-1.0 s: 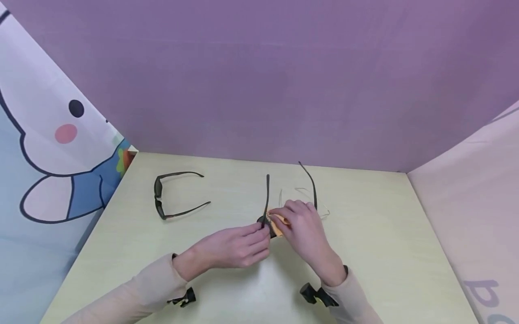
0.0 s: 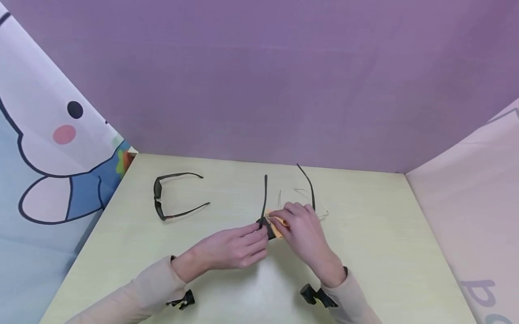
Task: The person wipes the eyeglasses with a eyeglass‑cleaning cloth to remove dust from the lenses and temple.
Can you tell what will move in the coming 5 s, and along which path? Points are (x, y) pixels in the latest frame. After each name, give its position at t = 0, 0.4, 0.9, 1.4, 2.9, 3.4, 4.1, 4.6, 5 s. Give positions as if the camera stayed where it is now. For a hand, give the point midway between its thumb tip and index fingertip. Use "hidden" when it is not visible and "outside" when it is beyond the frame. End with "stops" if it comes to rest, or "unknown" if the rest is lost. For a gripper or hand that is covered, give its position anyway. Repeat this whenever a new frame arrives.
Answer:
black square-lens sunglasses: (284, 214) (284, 214) (284, 216) (283, 217) (282, 220) stops
orange cleaning cloth: (277, 226) (272, 232) (272, 234) (274, 237) hidden (295, 219) (302, 220) stops

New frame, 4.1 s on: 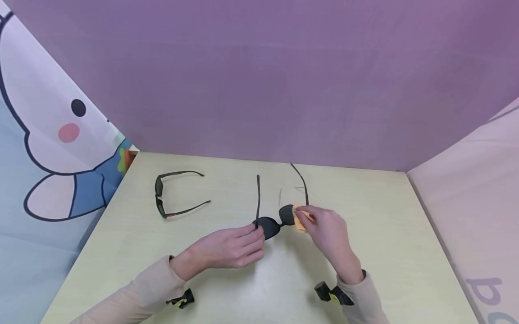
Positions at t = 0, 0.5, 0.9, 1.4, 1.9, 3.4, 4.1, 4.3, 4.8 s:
black square-lens sunglasses: (281, 223) (282, 224) (281, 223) (282, 224) (283, 226) (284, 230) (286, 220) (279, 203) (270, 185)
orange cleaning cloth: (301, 219) (299, 221) (301, 218) (299, 217) (296, 217) (298, 222) (305, 219) (307, 221) (292, 225)
left hand: (255, 243) (258, 244) (256, 244) (256, 244) (257, 246) (258, 248) (257, 231) (253, 217) (248, 208)
right hand: (292, 213) (292, 216) (292, 212) (291, 213) (290, 212) (291, 216) (300, 212) (305, 212) (288, 218)

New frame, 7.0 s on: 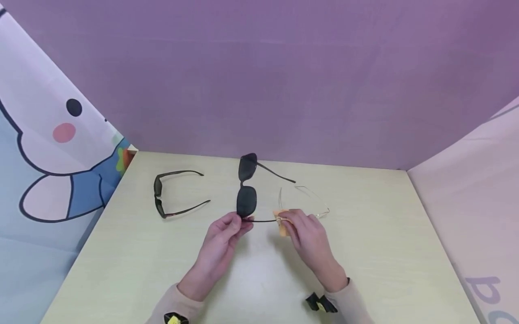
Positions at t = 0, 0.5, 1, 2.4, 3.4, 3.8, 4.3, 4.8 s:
black square-lens sunglasses: (244, 184) (249, 185) (257, 188) (256, 197) (270, 212) (279, 218) (281, 223) (282, 225)
orange cleaning cloth: (281, 223) (273, 230) (270, 237) (291, 224) (284, 226) (283, 219) (283, 217) (278, 218)
left hand: (243, 220) (247, 220) (251, 222) (243, 224) (255, 244) (260, 247) (262, 249) (262, 251)
right hand: (278, 220) (270, 224) (267, 227) (286, 217) (277, 223) (281, 216) (284, 214) (282, 221)

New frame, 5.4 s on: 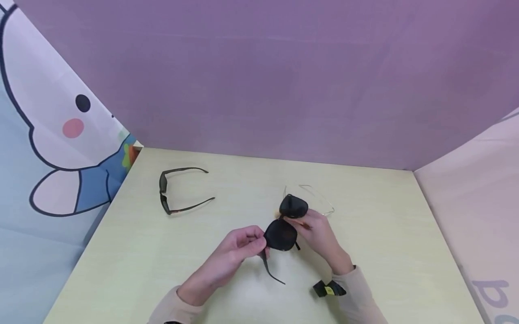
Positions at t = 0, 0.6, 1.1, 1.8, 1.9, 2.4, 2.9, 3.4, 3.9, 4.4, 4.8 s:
black square-lens sunglasses: (285, 219) (281, 215) (278, 212) (284, 222) (284, 222) (281, 221) (273, 212) (274, 215) (282, 221) (282, 221) (278, 219)
orange cleaning cloth: (285, 220) (289, 225) (291, 230) (301, 203) (292, 203) (289, 211) (284, 228) (283, 226) (289, 212) (290, 222) (286, 234)
left hand: (266, 246) (264, 244) (259, 239) (262, 249) (262, 251) (259, 247) (254, 241) (254, 244) stops
right hand: (285, 221) (283, 224) (284, 228) (298, 200) (293, 203) (289, 206) (280, 219) (280, 216) (287, 206) (288, 210) (281, 222)

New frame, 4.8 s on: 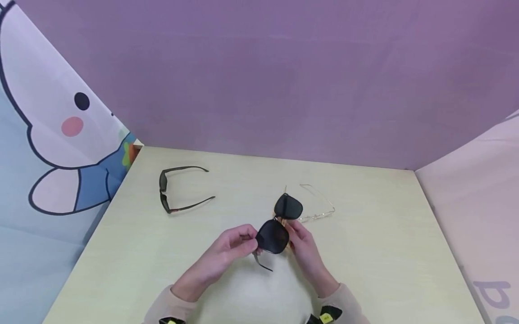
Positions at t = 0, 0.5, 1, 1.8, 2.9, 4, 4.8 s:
black square-lens sunglasses: (278, 219) (258, 185) (253, 175) (251, 185) stops
orange cleaning cloth: (286, 234) (302, 234) (308, 236) (310, 238) (315, 241) (311, 230) (283, 245)
thin gold-frame clear eyeglasses: (311, 214) (311, 214) (311, 214) (311, 214) (313, 213) (307, 223) (291, 227)
left hand: (257, 246) (242, 217) (238, 198) (233, 201) (291, 219) (290, 238) (274, 247)
right hand: (281, 222) (301, 226) (308, 229) (309, 230) (314, 231) (307, 227) (277, 240)

